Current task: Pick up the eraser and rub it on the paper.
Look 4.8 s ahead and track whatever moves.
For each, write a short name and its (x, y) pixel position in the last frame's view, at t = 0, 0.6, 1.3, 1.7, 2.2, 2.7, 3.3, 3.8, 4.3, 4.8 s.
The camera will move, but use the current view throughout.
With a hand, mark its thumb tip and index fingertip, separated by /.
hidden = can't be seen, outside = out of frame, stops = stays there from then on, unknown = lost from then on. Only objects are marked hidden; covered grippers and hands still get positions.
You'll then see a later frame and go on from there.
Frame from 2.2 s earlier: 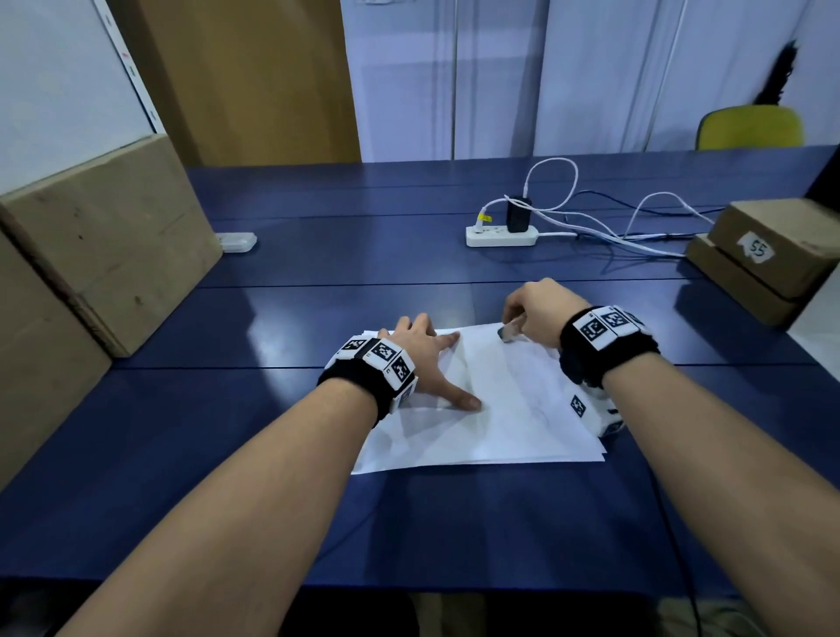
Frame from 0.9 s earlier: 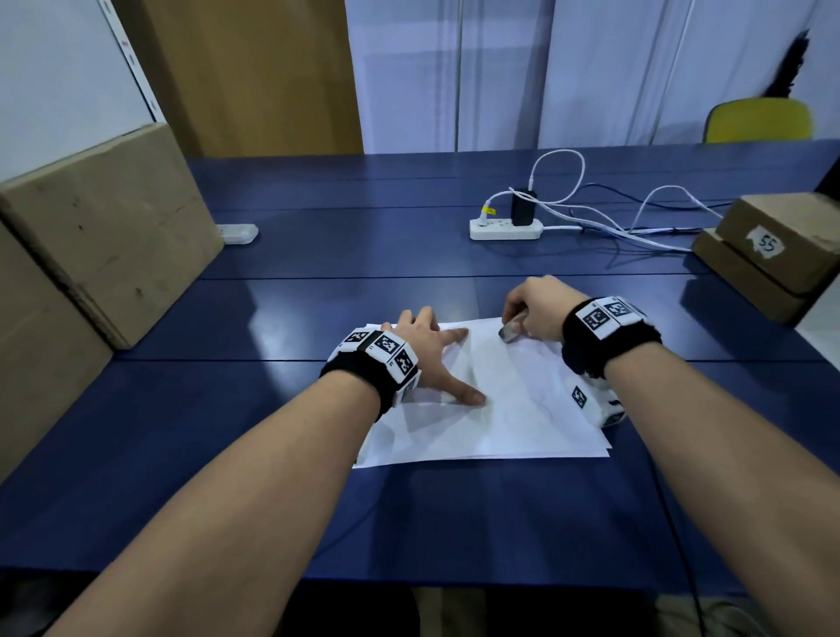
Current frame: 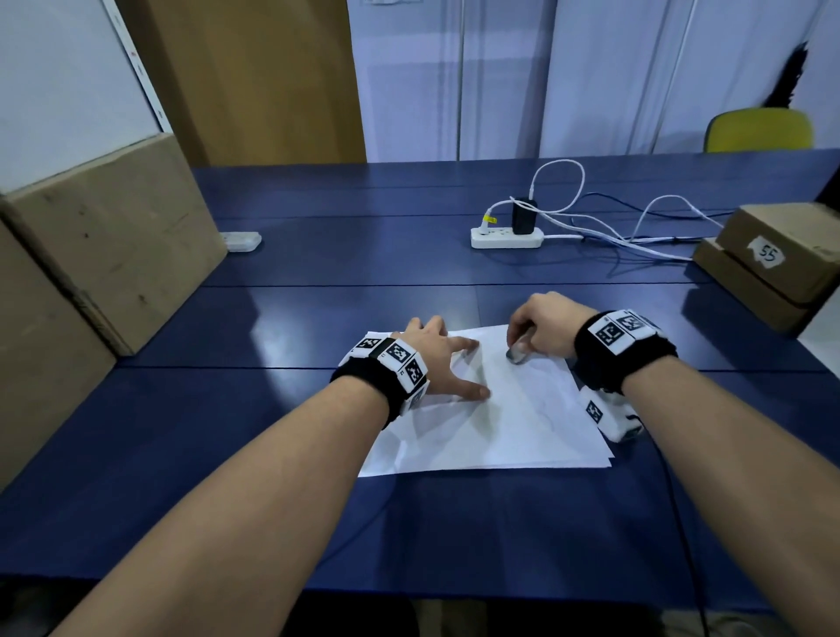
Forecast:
small white eraser: (516, 353) (526, 366) (520, 372) (520, 358) (521, 360) (520, 357) (522, 373) (519, 348) (502, 373) (496, 368)
left hand: (489, 396)/(475, 342) (490, 395)/(474, 342) (489, 396)/(475, 341) (490, 396)/(476, 341) (490, 397)/(474, 340) (490, 397)/(476, 341) (491, 397)/(475, 341) (490, 397)/(474, 341) (477, 416)/(459, 339) (476, 416)/(456, 338)
right hand: (520, 355)/(516, 349) (533, 367)/(524, 362) (528, 368)/(515, 364) (525, 360)/(519, 353) (527, 358)/(520, 352) (525, 360)/(519, 353) (535, 364)/(517, 368) (523, 352)/(520, 345) (508, 370)/(497, 369) (502, 365)/(492, 361)

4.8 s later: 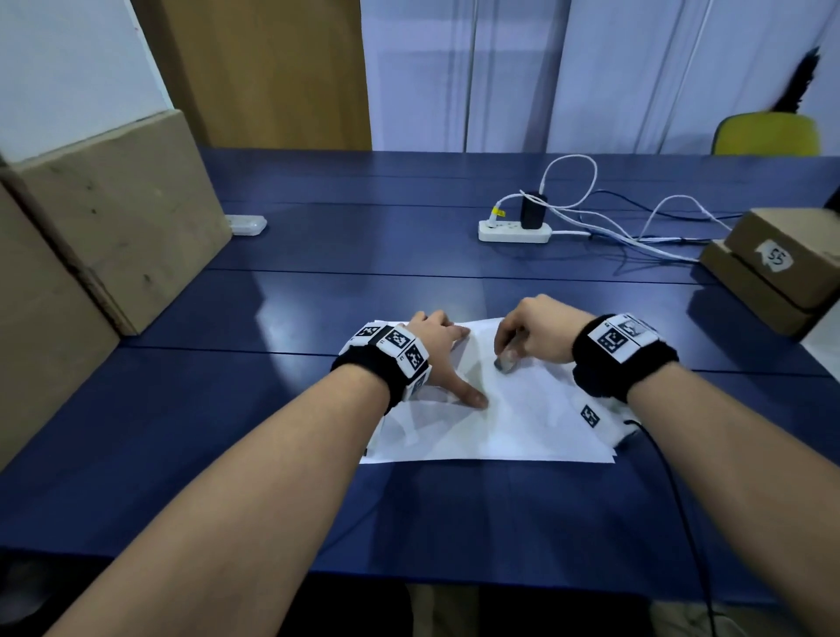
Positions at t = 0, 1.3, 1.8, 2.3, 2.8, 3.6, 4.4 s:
small white eraser: (504, 361) (492, 424) (492, 386) (493, 423) (493, 388) (506, 423) (502, 386)
left hand: (483, 408)/(464, 330) (457, 393)/(474, 357) (450, 449)/(472, 345) (450, 447)/(462, 338) (450, 449)/(462, 337) (474, 434)/(462, 340) (473, 434)/(463, 340)
right hand: (510, 358)/(500, 354) (503, 414)/(484, 416) (494, 388)/(490, 382) (499, 413)/(489, 410) (497, 387)/(490, 383) (504, 420)/(502, 411) (508, 381)/(501, 379)

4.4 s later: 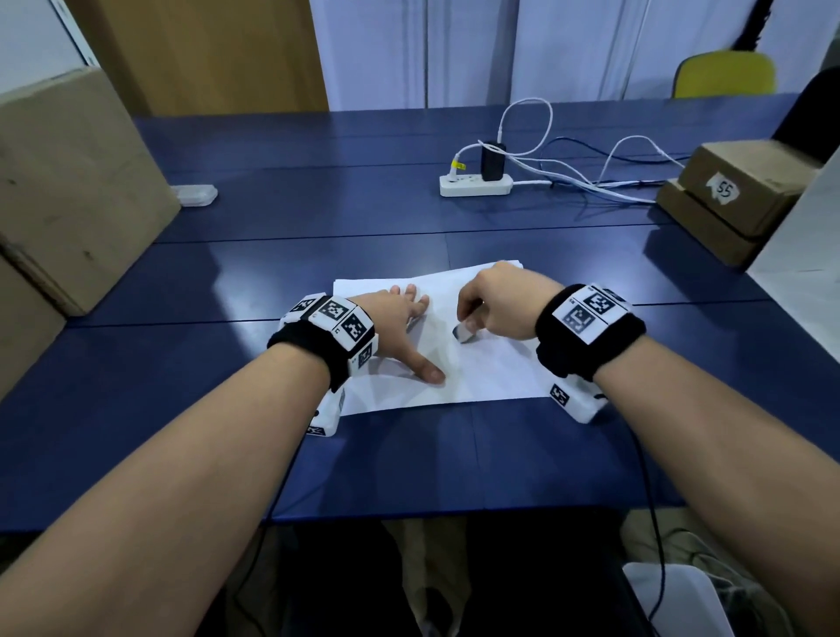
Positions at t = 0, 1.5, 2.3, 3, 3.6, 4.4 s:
small white eraser: (463, 332) (472, 363) (469, 332) (473, 335) (476, 358) (484, 352)
right hand: (469, 327)/(462, 326) (476, 350)/(464, 352) (477, 325)/(465, 326) (483, 323)/(469, 328) (473, 353)/(471, 349) (490, 342)/(478, 343)

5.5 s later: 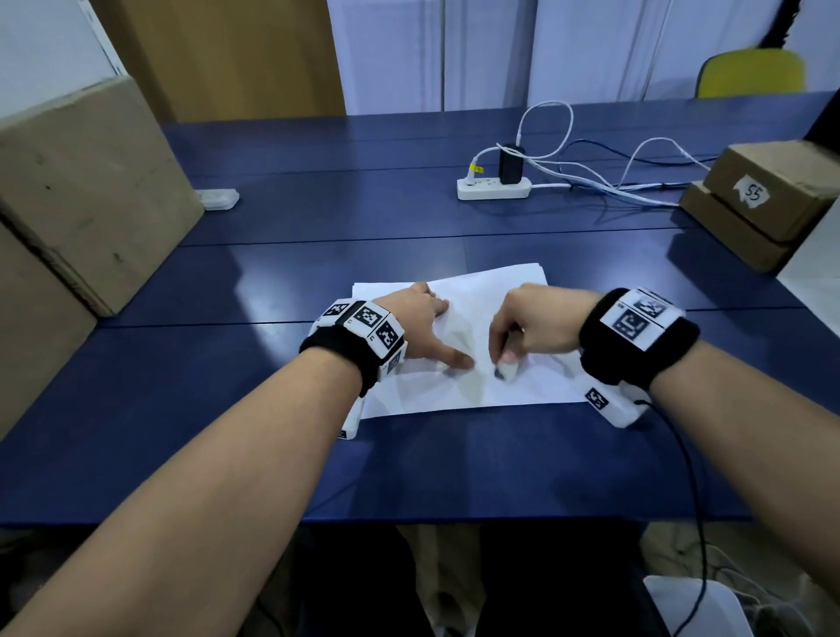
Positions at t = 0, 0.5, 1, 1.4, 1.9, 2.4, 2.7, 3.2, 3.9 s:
small white eraser: (505, 370) (501, 352) (506, 324) (506, 337) (507, 343) (509, 324) (507, 321) (513, 364) (507, 380)
right hand: (510, 353)/(498, 356) (503, 345)/(496, 344) (511, 319)/(508, 319) (508, 332)/(507, 328) (511, 337)/(505, 335) (513, 324)/(510, 318) (506, 321)/(506, 315) (515, 355)/(508, 354) (511, 364)/(498, 371)

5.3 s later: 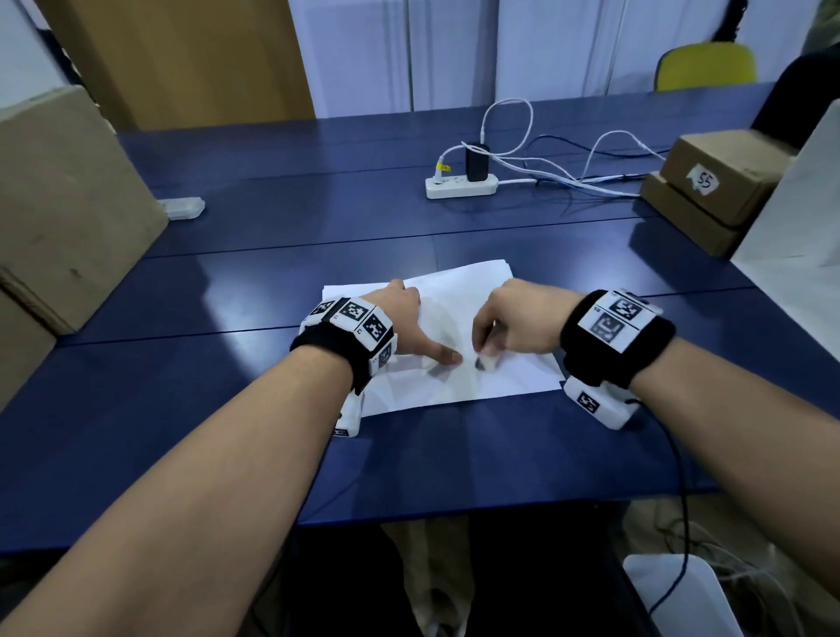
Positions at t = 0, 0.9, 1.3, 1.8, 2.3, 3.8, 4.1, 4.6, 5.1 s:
small white eraser: (487, 360) (497, 368) (498, 370) (483, 331) (500, 369) (479, 327) (481, 336) (495, 323) (494, 344)
right hand: (492, 347)/(480, 352) (500, 354)/(489, 356) (502, 356)/(489, 361) (487, 330)/(481, 326) (502, 357)/(489, 360) (484, 322)/(476, 320) (482, 334)/(477, 331) (499, 320)/(492, 317) (498, 334)/(488, 335)

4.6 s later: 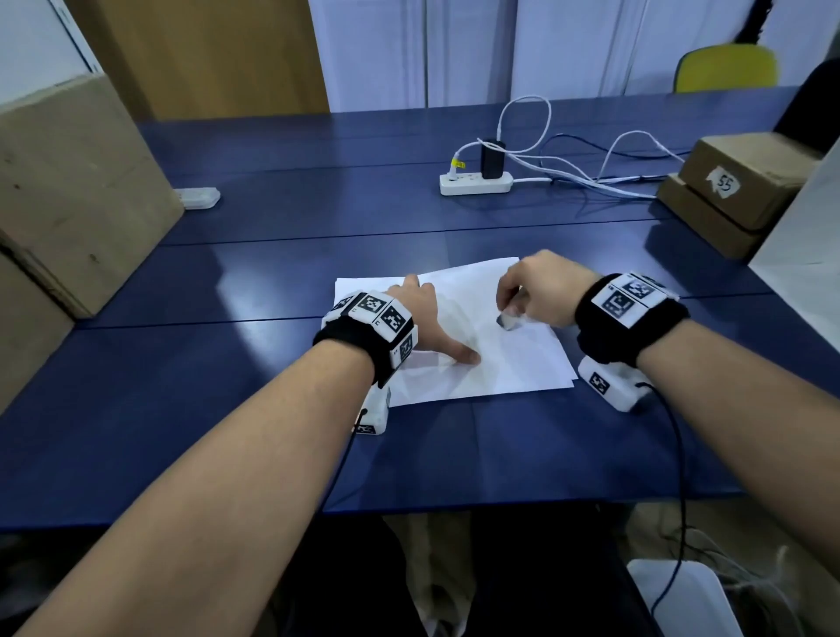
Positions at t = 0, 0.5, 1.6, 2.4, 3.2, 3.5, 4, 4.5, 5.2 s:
small white eraser: (508, 320) (506, 341) (510, 319) (516, 339) (510, 338) (519, 353) (519, 329) (519, 358) (502, 348)
right hand: (512, 318)/(506, 314) (510, 332)/(500, 332) (517, 314)/(507, 314) (527, 323)/(509, 330) (518, 325)/(503, 330) (525, 334)/(509, 342) (529, 320)/(513, 324) (524, 346)/(510, 350) (506, 338)/(493, 341)

